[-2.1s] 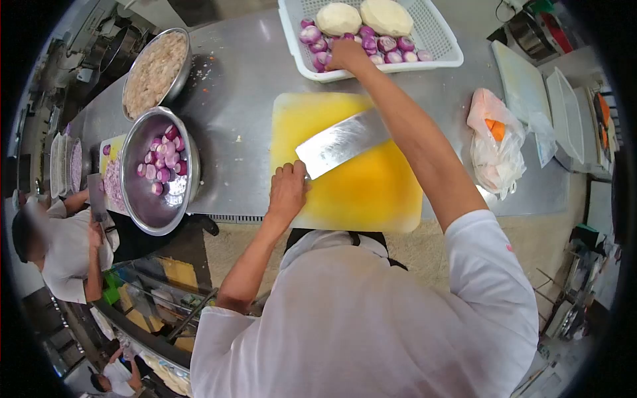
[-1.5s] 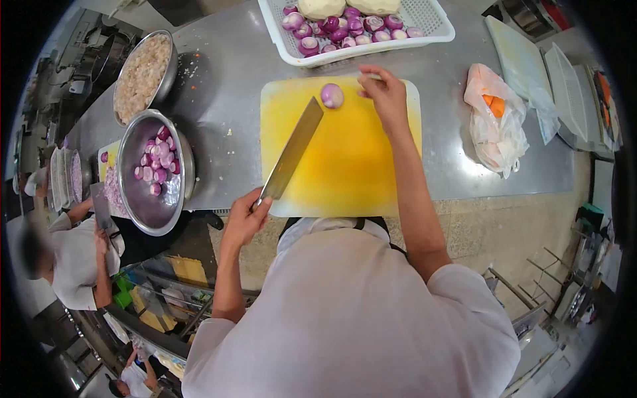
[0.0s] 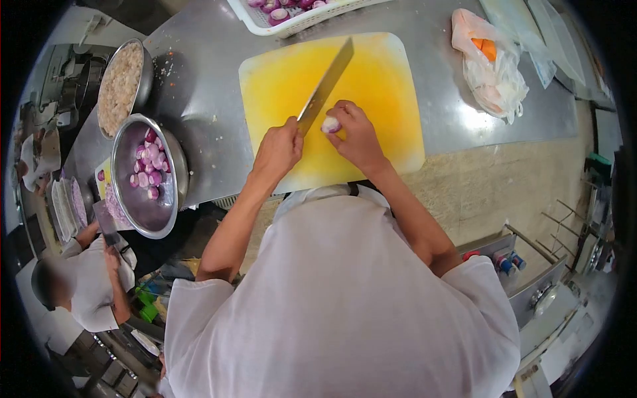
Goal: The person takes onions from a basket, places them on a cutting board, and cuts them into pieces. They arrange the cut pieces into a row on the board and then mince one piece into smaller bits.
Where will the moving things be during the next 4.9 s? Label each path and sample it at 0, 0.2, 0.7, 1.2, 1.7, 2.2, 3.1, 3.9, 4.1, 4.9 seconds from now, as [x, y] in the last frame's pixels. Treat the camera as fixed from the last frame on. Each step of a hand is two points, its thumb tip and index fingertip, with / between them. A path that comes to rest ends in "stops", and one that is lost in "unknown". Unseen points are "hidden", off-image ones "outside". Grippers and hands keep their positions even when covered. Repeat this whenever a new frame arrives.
steel cleaver: [322, 88] [316, 94] [254, 110] [279, 143] [295, 247] [254, 269] [264, 131] [327, 105] [334, 90] [346, 99]
pale purple onion piece: [331, 124] [324, 138] [324, 137] [324, 137] [324, 137] [324, 137] [323, 138] [321, 139] [321, 138] [323, 133]
left hand: [300, 131]/[294, 130] [295, 148]/[290, 138] [253, 200]/[224, 160] [303, 194]/[274, 179] [321, 290]/[304, 274] [304, 295]/[273, 284] [271, 191]/[265, 170] [306, 169]/[301, 151] [313, 149]/[309, 132] [317, 165]/[315, 150]
right hand: [330, 131]/[330, 111] [323, 145]/[323, 124] [377, 127]/[379, 125] [409, 171]/[406, 157] [429, 200]/[423, 190] [289, 225]/[279, 199] [323, 143]/[324, 130] [332, 136]/[324, 129] [333, 135]/[326, 129] [338, 137]/[334, 135]

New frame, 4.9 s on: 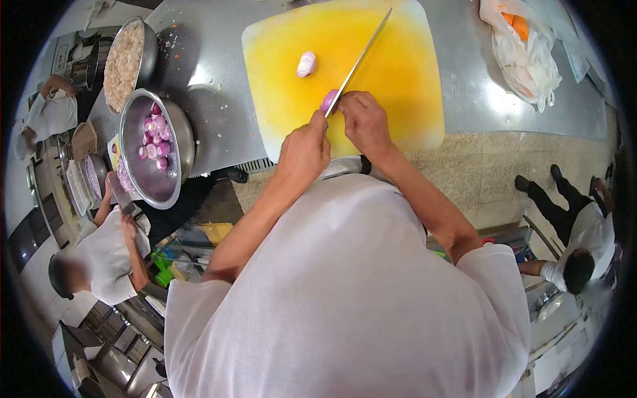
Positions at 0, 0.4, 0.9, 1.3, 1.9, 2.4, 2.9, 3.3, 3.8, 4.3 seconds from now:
steel cleaver: [356, 65] [284, 50] [266, 81] [269, 83] [322, 49] [332, 54] [301, 65] [279, 79] [275, 74] [281, 75]
pale purple onion piece: [330, 101] [327, 99] [401, 7] stops
pale purple onion half: [307, 64] [307, 64] [305, 65] [326, 102] [318, 110] [322, 109] [320, 102] [357, 64] [403, 24] [403, 24]
left hand: [322, 135]/[320, 120] [268, 131]/[259, 116] [266, 149]/[258, 139] [265, 151]/[259, 136] [308, 120]/[303, 107] [317, 123]/[311, 111] [282, 146]/[277, 124] [274, 151]/[267, 134] stops
right hand: [347, 106]/[343, 104] [321, 99]/[328, 84] [313, 52]/[311, 33] [326, 102]/[323, 94] [327, 102]/[321, 99] [333, 103]/[326, 99] [321, 102]/[320, 94] [385, 9]/[381, 2] outside [338, 71]/[340, 61]

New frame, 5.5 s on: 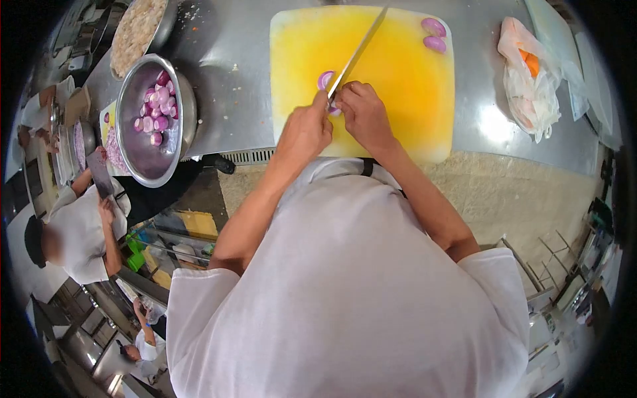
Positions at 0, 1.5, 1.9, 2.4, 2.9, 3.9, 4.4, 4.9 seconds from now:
steel cleaver: [355, 57] [299, 65] [299, 67] [352, 57] [358, 63] [304, 66] [309, 57] [304, 59]
purple and white onion piece: [335, 108] [424, 55] [433, 58] stops
whitish purple onion half: [325, 80] [325, 80] [342, 90] [337, 108] [341, 109] [430, 68] [429, 78] [429, 78]
dark purple onion piece: hidden hidden hidden hidden hidden hidden outside [352, 56]
left hand: [325, 121]/[321, 107] [281, 134]/[277, 122] [281, 136]/[277, 122] [325, 122]/[322, 106] [326, 133]/[323, 121] [289, 135]/[283, 122] [294, 127]/[291, 113] [288, 124]/[285, 109]
right hand: [344, 100]/[340, 94] [416, 59]/[416, 43] [342, 91]/[344, 81] [346, 102]/[342, 99] [350, 105]/[349, 105] [423, 79]/[417, 70] outside [346, 68]/[352, 41]

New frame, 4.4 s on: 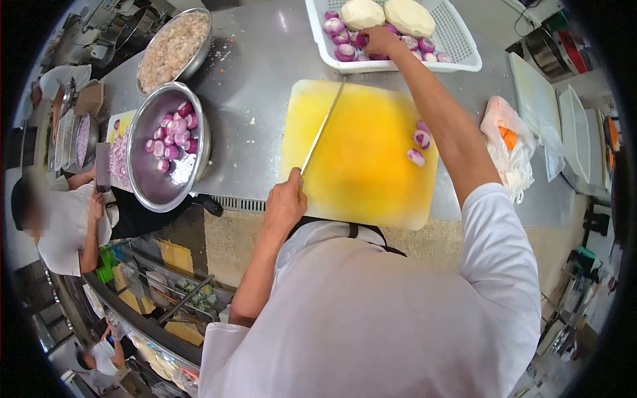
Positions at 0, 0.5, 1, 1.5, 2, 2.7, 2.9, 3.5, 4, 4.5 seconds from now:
steel cleaver: [321, 129] [317, 131] [341, 158] [335, 140] [358, 136] [364, 141] [367, 141] [321, 123] [307, 123] [310, 121]
dark purple onion piece: [362, 40] [359, 135] [349, 153] [336, 171] [335, 172] [339, 174] [337, 174] [375, 170] [405, 168] [405, 168]
left hand: [298, 188]/[298, 175] [294, 185]/[293, 171] [300, 216]/[302, 198] [302, 196]/[303, 183] [324, 185]/[323, 172] [326, 194]/[326, 183] [329, 190]/[331, 178] [288, 183]/[290, 164] [282, 179]/[284, 162] [283, 176]/[285, 161]
right hand: [367, 42]/[367, 33] [351, 145]/[359, 121] [357, 153]/[358, 150] [339, 176]/[338, 163] [345, 170]/[343, 168] [350, 173]/[348, 171] [352, 173]/[350, 171] [341, 181]/[341, 171] [413, 234]/[414, 227] [391, 275]/[368, 273]

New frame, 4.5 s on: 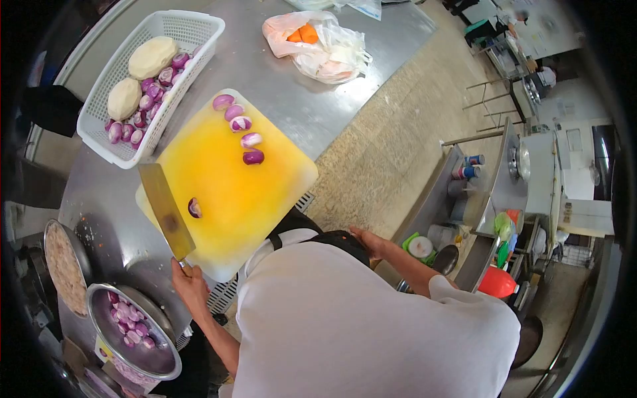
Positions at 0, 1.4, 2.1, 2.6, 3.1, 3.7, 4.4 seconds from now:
steel cleaver: [166, 213] [168, 213] [196, 193] [197, 190] [205, 175] [173, 212] [177, 211]
dark purple onion piece: [253, 157] [253, 157] [253, 157] [253, 157] [253, 157] [252, 158] [256, 145]
dark purple onion half: [195, 208] [194, 211] [216, 224] [218, 223] [214, 214] [237, 187] [266, 155]
left hand: [196, 265]/[186, 254] [196, 266]/[187, 260] [222, 251]/[211, 243] [221, 247]/[212, 239] [223, 233]/[212, 223] [203, 266]/[194, 259] [211, 266]/[200, 258]
right hand: [350, 222]/[337, 239] [193, 218]/[184, 205] [217, 217]/[215, 216] [219, 214]/[218, 215] [225, 210]/[222, 211] [258, 173]/[250, 171] [162, 108]/[152, 115]

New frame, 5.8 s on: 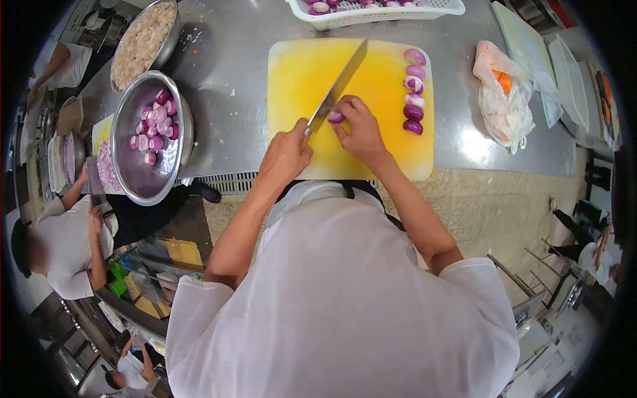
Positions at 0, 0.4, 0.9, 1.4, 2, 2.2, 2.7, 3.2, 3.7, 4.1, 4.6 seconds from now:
steel cleaver: [335, 90] [331, 92] [346, 84] [347, 93] [335, 85] [299, 83] [297, 86] [338, 95] [357, 88] [356, 92] [318, 77]
purple onion piece: [335, 116] [324, 132] [326, 134] [326, 134] [327, 129] [351, 131] [406, 138] stops
purple onion half: hidden [316, 101] [316, 101] [316, 101] [316, 101] [316, 101] [320, 103] [326, 134] [326, 134] [328, 135] hidden
left hand: [305, 143]/[302, 130] [301, 157]/[297, 145] [320, 143]/[319, 128] [318, 156]/[317, 143] [305, 152]/[304, 135] [278, 152]/[275, 136] [280, 148]/[276, 133] [308, 157]/[306, 139] [324, 145]/[324, 128] [322, 154]/[320, 139] [291, 138]/[289, 123]
right hand: [337, 122]/[336, 108] [329, 129]/[329, 126] [333, 129]/[331, 126] [337, 132]/[335, 129] [330, 129]/[333, 123] [333, 147]/[328, 140] [320, 106]/[322, 92] [335, 128]/[334, 125] [340, 129]/[338, 127] [343, 131]/[340, 130] [331, 149]/[329, 142]

